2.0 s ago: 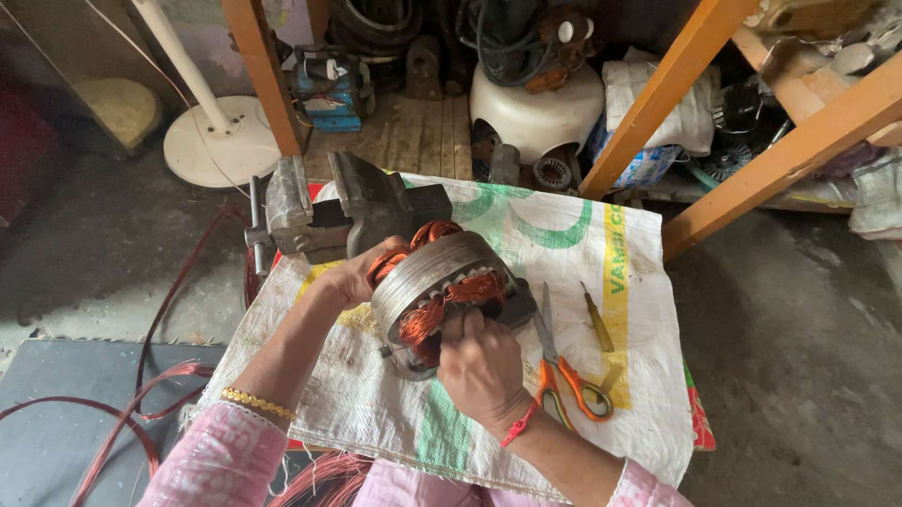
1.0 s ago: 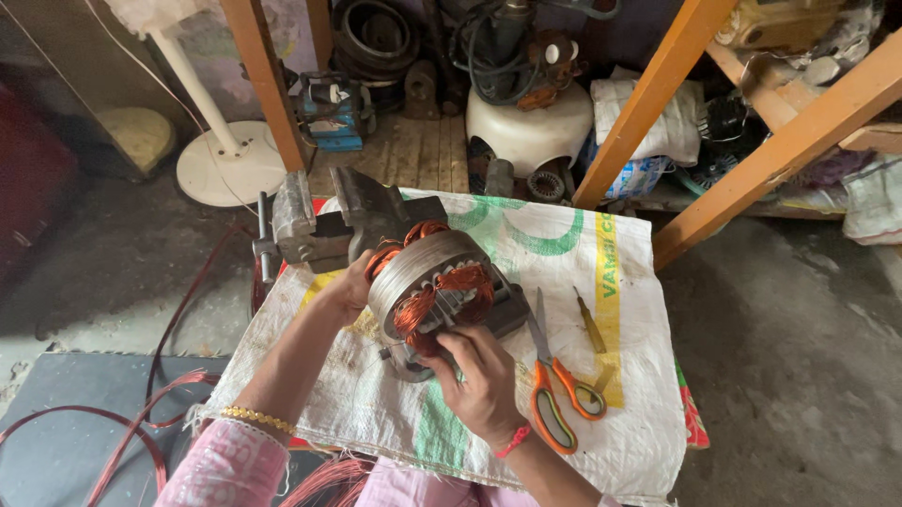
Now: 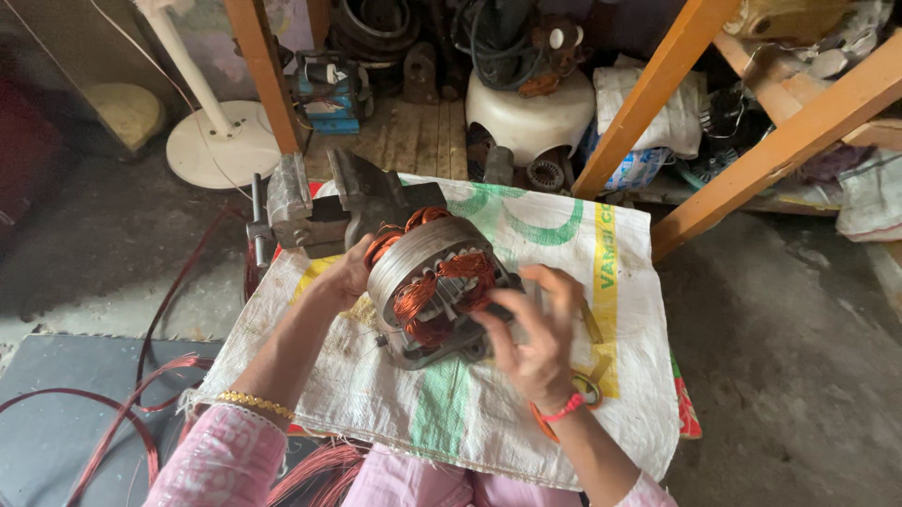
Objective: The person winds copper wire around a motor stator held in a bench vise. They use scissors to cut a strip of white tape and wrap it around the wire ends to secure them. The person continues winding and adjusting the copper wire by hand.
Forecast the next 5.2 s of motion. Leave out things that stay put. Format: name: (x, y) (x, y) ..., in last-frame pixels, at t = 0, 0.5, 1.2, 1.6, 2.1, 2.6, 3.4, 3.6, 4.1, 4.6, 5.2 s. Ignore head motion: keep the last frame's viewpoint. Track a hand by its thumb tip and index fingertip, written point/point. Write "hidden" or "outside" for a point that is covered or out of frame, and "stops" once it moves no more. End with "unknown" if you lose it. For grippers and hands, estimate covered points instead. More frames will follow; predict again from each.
left hand: (403, 264)/(398, 251) (405, 272)/(409, 251) (400, 263)/(399, 247) (404, 267)/(399, 247) (403, 285)/(403, 239) (406, 292)/(404, 244) (404, 263)/(403, 253) (400, 257)/(394, 250) (408, 262)/(411, 250) (408, 277)/(400, 243) (405, 272)/(400, 252)
right hand: (476, 315)/(498, 289) (448, 330)/(449, 308) (442, 317)/(454, 310) (451, 313)/(451, 306) (454, 310)/(446, 274) (448, 319)/(444, 289) (445, 313)/(451, 309) (453, 308)/(446, 296) (462, 306)/(453, 269) (459, 311)/(446, 275) (462, 310)/(458, 310)

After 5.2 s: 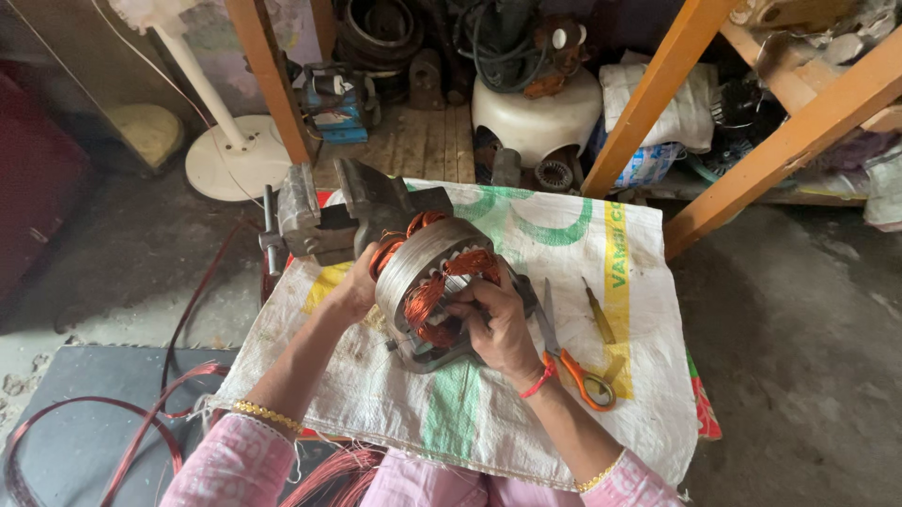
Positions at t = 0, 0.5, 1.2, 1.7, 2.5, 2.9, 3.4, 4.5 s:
left hand: (408, 271)/(403, 251) (406, 286)/(416, 246) (415, 270)/(419, 242) (411, 289)/(415, 257) (412, 277)/(414, 255) (412, 287)/(414, 257) (402, 254)/(414, 255) (410, 282)/(426, 259)
right hand: (463, 306)/(458, 306) (465, 300)/(479, 261) (456, 299)/(452, 276) (452, 303)/(448, 281) (443, 284)/(451, 266) (440, 279)/(449, 259) (441, 290)/(455, 261) (460, 304)/(459, 281)

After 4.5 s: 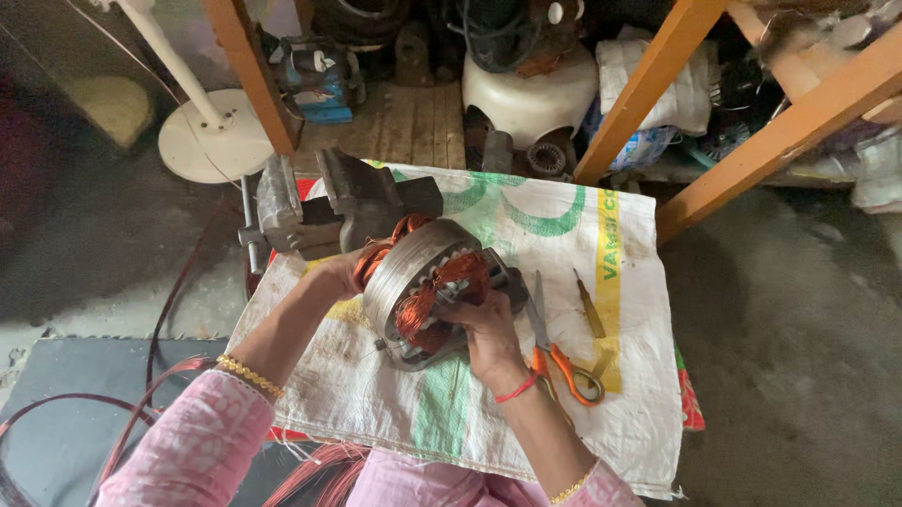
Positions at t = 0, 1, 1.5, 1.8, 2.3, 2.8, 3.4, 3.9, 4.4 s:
left hand: (397, 283)/(414, 258) (396, 268)/(404, 258) (373, 241)/(396, 252) (363, 240)/(391, 248) (392, 277)/(399, 245) (388, 267)/(398, 241) (323, 256)/(370, 253) (321, 263)/(371, 241) (324, 261)/(366, 246)
right hand: (447, 311)/(446, 287) (441, 319)/(469, 232) (438, 320)/(489, 248) (437, 318)/(488, 252) (432, 311)/(442, 279) (431, 317)/(438, 285) (399, 389)/(424, 338) (387, 362)/(412, 327) (399, 342)/(414, 327)

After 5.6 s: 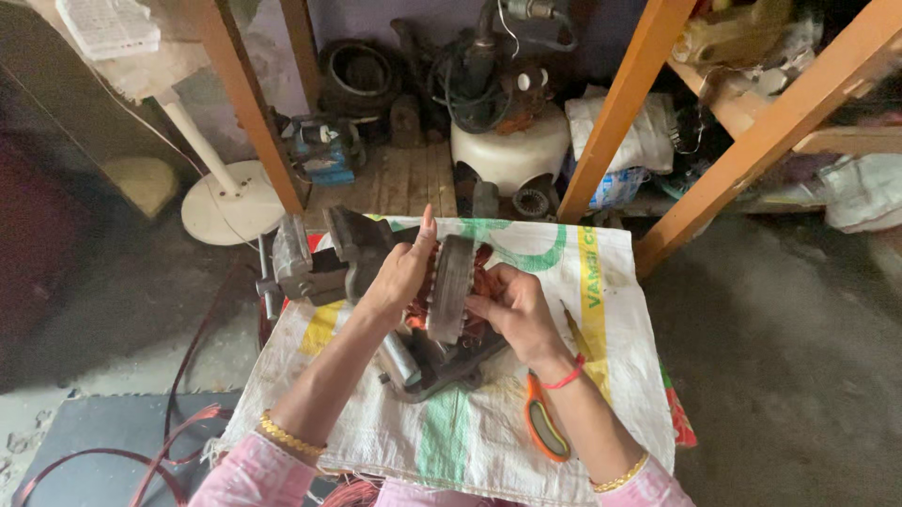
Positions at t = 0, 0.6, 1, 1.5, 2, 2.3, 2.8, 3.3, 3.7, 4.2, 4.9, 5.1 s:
motor stator with copper windings: (450, 289) (447, 304) (479, 330) (511, 411) (504, 407) (508, 409) (508, 409) (508, 409) (475, 343) (450, 356) (440, 351) (430, 347)
small dark metal vise: (444, 355) (444, 355) (444, 355) (444, 355) (444, 355) (429, 329) (436, 314) (484, 258) stops
left hand: (424, 216)/(429, 239) (416, 321)/(426, 294) (457, 346)/(465, 310) (506, 424)/(511, 392) (450, 405)/(411, 380) (427, 384)/(354, 311) (425, 337)/(393, 298) (467, 282)/(443, 234) (455, 319)/(460, 316) (415, 335)/(425, 334) (410, 330)/(420, 331) (395, 327)/(409, 331)
right hand: (465, 297)/(472, 286) (469, 319)/(466, 288) (515, 344)/(509, 310) (550, 414)/(542, 389) (538, 395)/(528, 377) (428, 310)/(440, 279) (420, 302)/(419, 282) (467, 239)/(469, 221) (468, 279)/(468, 280) (475, 315)/(457, 313) (455, 330)/(449, 299) (437, 333)/(437, 308)

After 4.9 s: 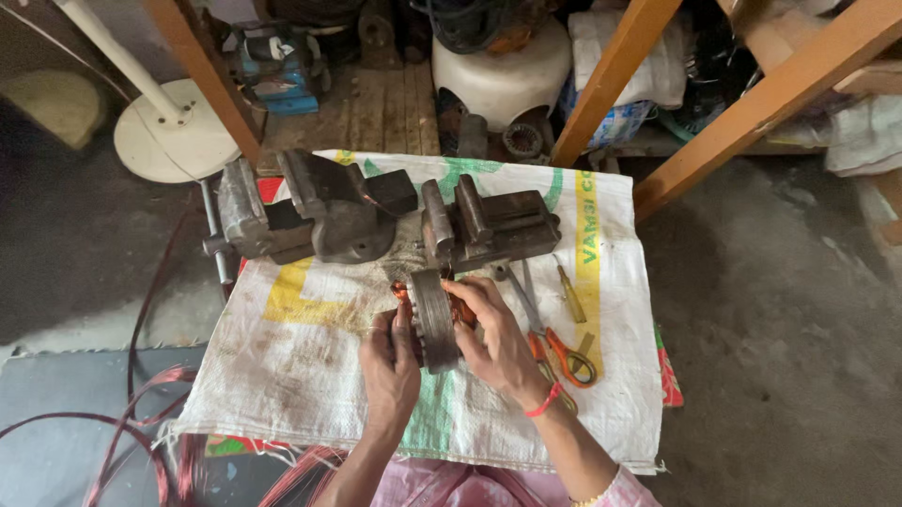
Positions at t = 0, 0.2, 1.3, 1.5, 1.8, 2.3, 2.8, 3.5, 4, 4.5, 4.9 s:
motor stator with copper windings: (431, 320) (420, 316) (415, 318) (414, 317) (424, 312) (430, 310) (434, 312) (437, 316) (446, 327) (446, 333) (447, 335)
left hand: (400, 315)/(412, 313) (382, 310)/(398, 312) (368, 320)/(388, 320) (372, 320)/(391, 320) (380, 322)/(401, 329) (414, 320)/(407, 310) (402, 299)/(408, 321) (398, 328)/(405, 316) (419, 347)/(425, 350) (419, 345)/(425, 342) (448, 373)/(441, 352)
right hand: (456, 320)/(448, 281) (434, 324)/(433, 292) (483, 283)/(480, 282) (431, 322)/(451, 287) (432, 296)/(437, 284) (459, 304)/(459, 280) (460, 305)/(460, 281) (458, 313)/(452, 298) (470, 335)/(454, 317) (455, 378)/(454, 334) (449, 385)/(446, 333)

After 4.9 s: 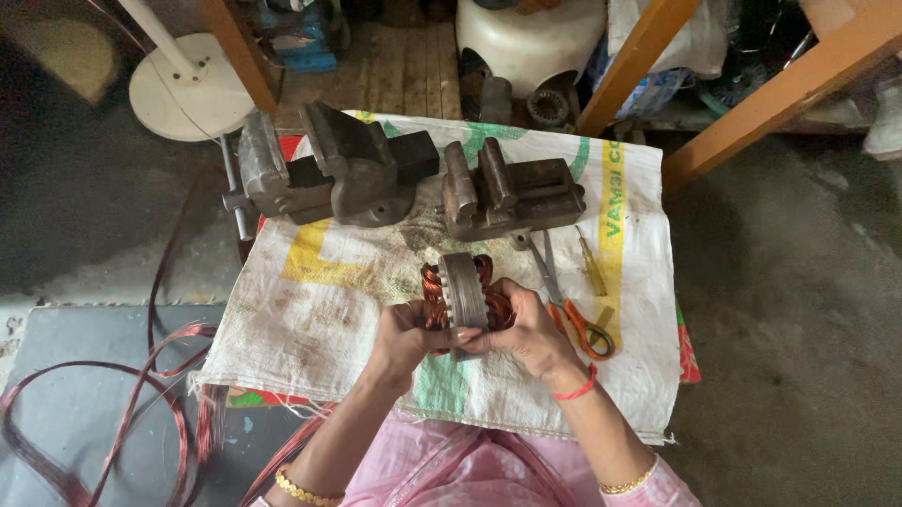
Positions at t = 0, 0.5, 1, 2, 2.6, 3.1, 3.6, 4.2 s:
left hand: (466, 338)/(459, 317) (474, 349)/(471, 321) (471, 342)/(467, 317) (386, 284)/(417, 283) (411, 331)/(410, 306) (406, 321)/(411, 318) (413, 321)/(407, 300) (419, 312)/(413, 282)
right hand: (468, 350)/(467, 299) (476, 345)/(466, 307) (479, 344)/(466, 310) (450, 351)/(453, 297) (452, 335)/(458, 300) (446, 340)/(453, 298) (443, 344)/(448, 299) (448, 334)/(459, 295)

